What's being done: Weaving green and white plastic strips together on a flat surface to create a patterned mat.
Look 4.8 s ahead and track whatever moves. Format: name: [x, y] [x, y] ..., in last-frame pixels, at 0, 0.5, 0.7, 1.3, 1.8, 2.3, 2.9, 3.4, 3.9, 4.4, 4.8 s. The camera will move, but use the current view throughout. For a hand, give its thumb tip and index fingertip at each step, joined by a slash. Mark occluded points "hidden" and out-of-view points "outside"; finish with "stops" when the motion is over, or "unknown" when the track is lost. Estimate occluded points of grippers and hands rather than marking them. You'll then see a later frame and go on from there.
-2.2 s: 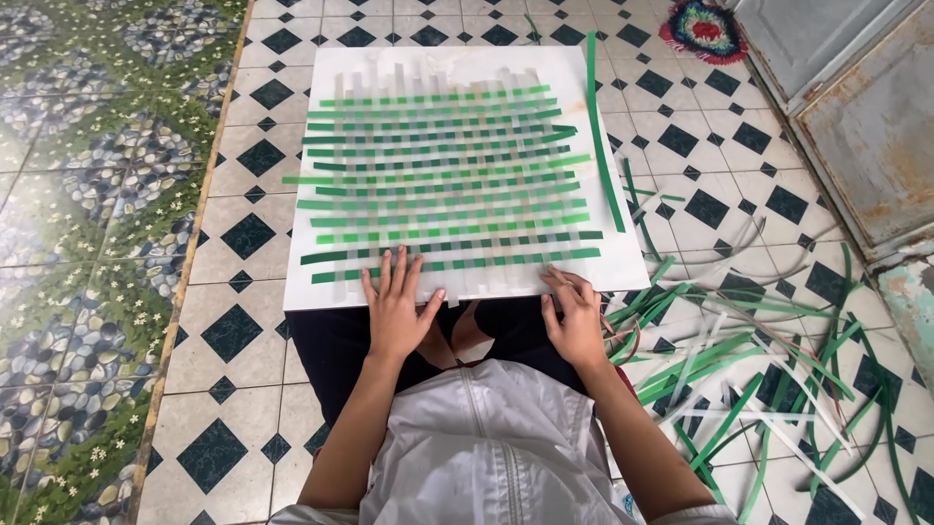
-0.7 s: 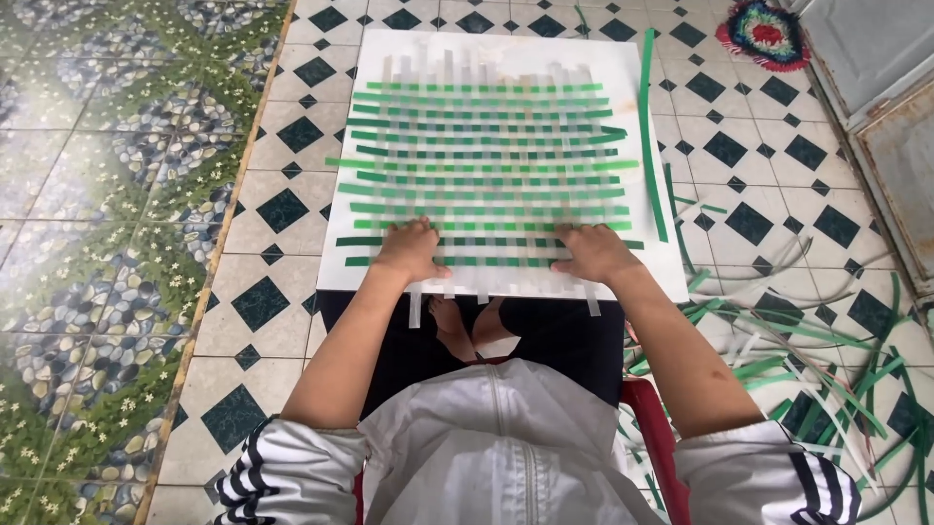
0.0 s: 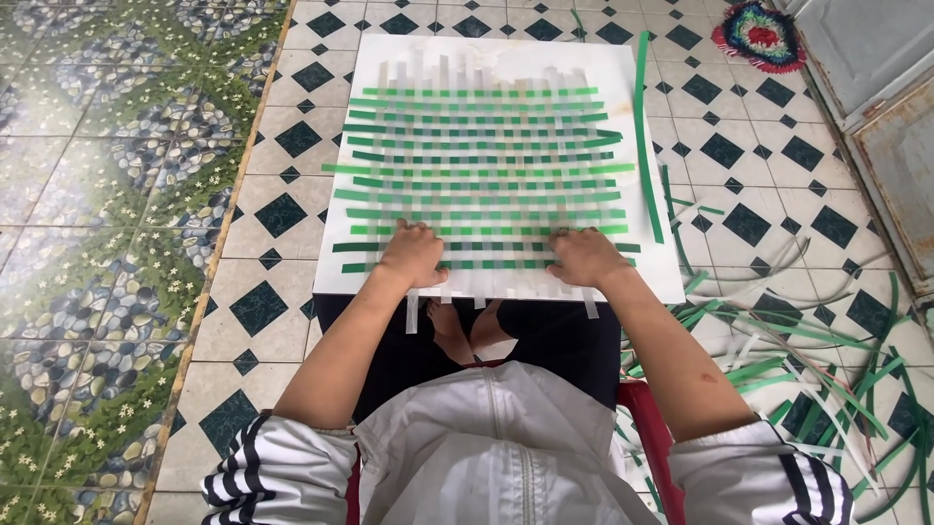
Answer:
left hand: [446, 276]/[432, 258] [444, 269]/[431, 259] [442, 266]/[430, 255] [452, 269]/[431, 260] [494, 293]/[435, 248] stops
right hand: [549, 268]/[555, 251] [551, 266]/[556, 247] [551, 266]/[557, 247] [545, 269]/[553, 241] [527, 270]/[555, 237] [534, 272]/[554, 242] [559, 308]/[558, 305] [569, 315]/[563, 316] [604, 313]/[599, 314] [594, 318]/[596, 313] [597, 314]/[589, 301]

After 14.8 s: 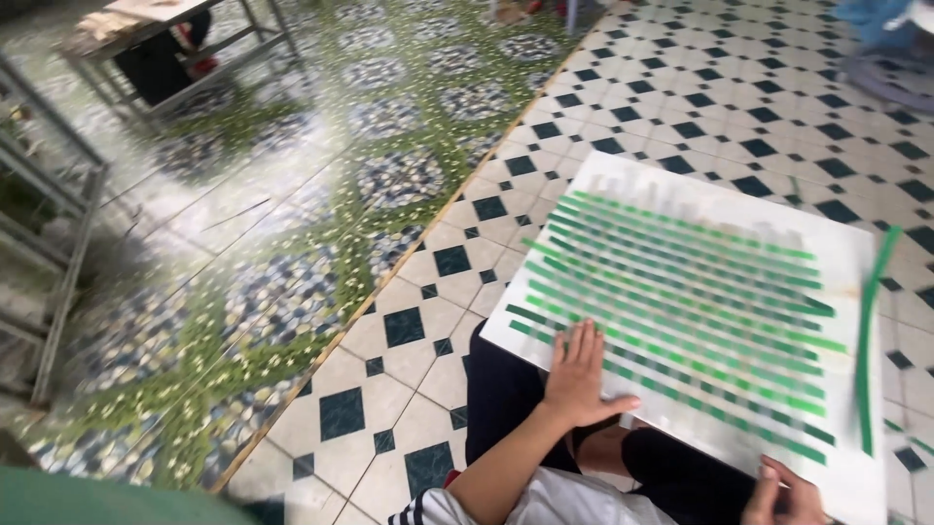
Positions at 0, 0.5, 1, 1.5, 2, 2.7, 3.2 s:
right hand: [769, 469]/[767, 459] [790, 473]/[788, 462] [769, 491]/[761, 484] [770, 490]/[760, 486] [773, 497]/[765, 483] [762, 504]/[775, 490] [692, 456]/[737, 433]

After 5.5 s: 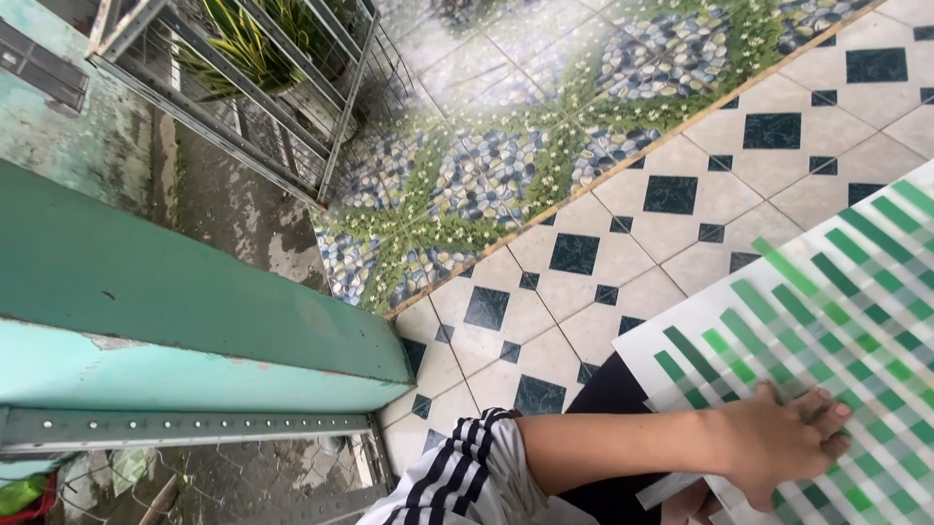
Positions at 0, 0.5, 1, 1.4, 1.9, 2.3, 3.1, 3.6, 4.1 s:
woven green and white plastic mat: [868, 372] [870, 357] outside outside outside outside outside outside outside
left hand: [766, 509]/[844, 442] [765, 494]/[841, 428] [741, 491]/[830, 434] [741, 503]/[830, 437] [739, 503]/[824, 438] [743, 503]/[827, 437] [744, 503]/[830, 436] outside/[879, 514] outside

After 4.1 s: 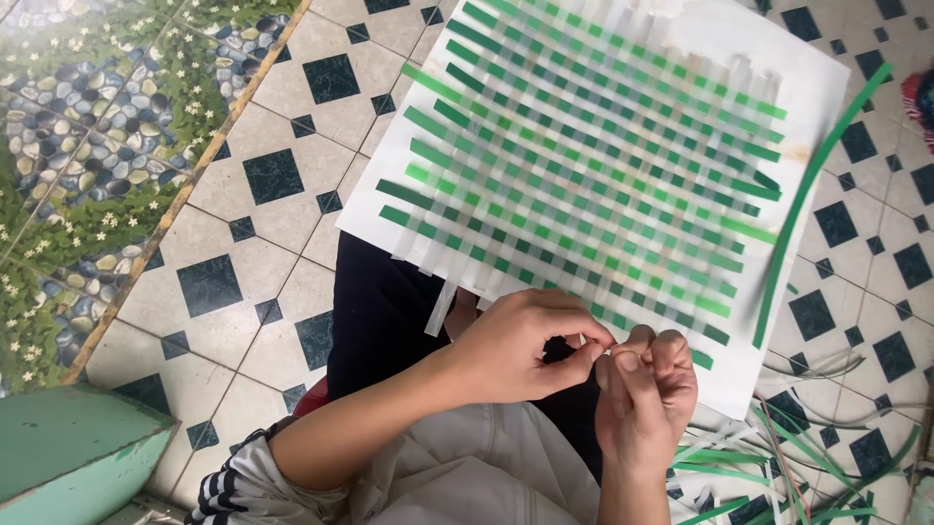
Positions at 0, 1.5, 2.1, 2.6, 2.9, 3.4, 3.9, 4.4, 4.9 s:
left hand: [600, 347]/[609, 349] [578, 359]/[584, 365] [562, 312]/[576, 311] [594, 297]/[610, 282] [654, 294]/[678, 273] [666, 295]/[665, 278] [669, 299]/[663, 279] [663, 320]/[665, 289] [679, 329]/[671, 297]
right hand: [623, 353]/[655, 376] [610, 430]/[605, 412] [672, 404]/[669, 396] [718, 372]/[725, 359] [701, 373]/[708, 355] [697, 373]/[706, 362] stops

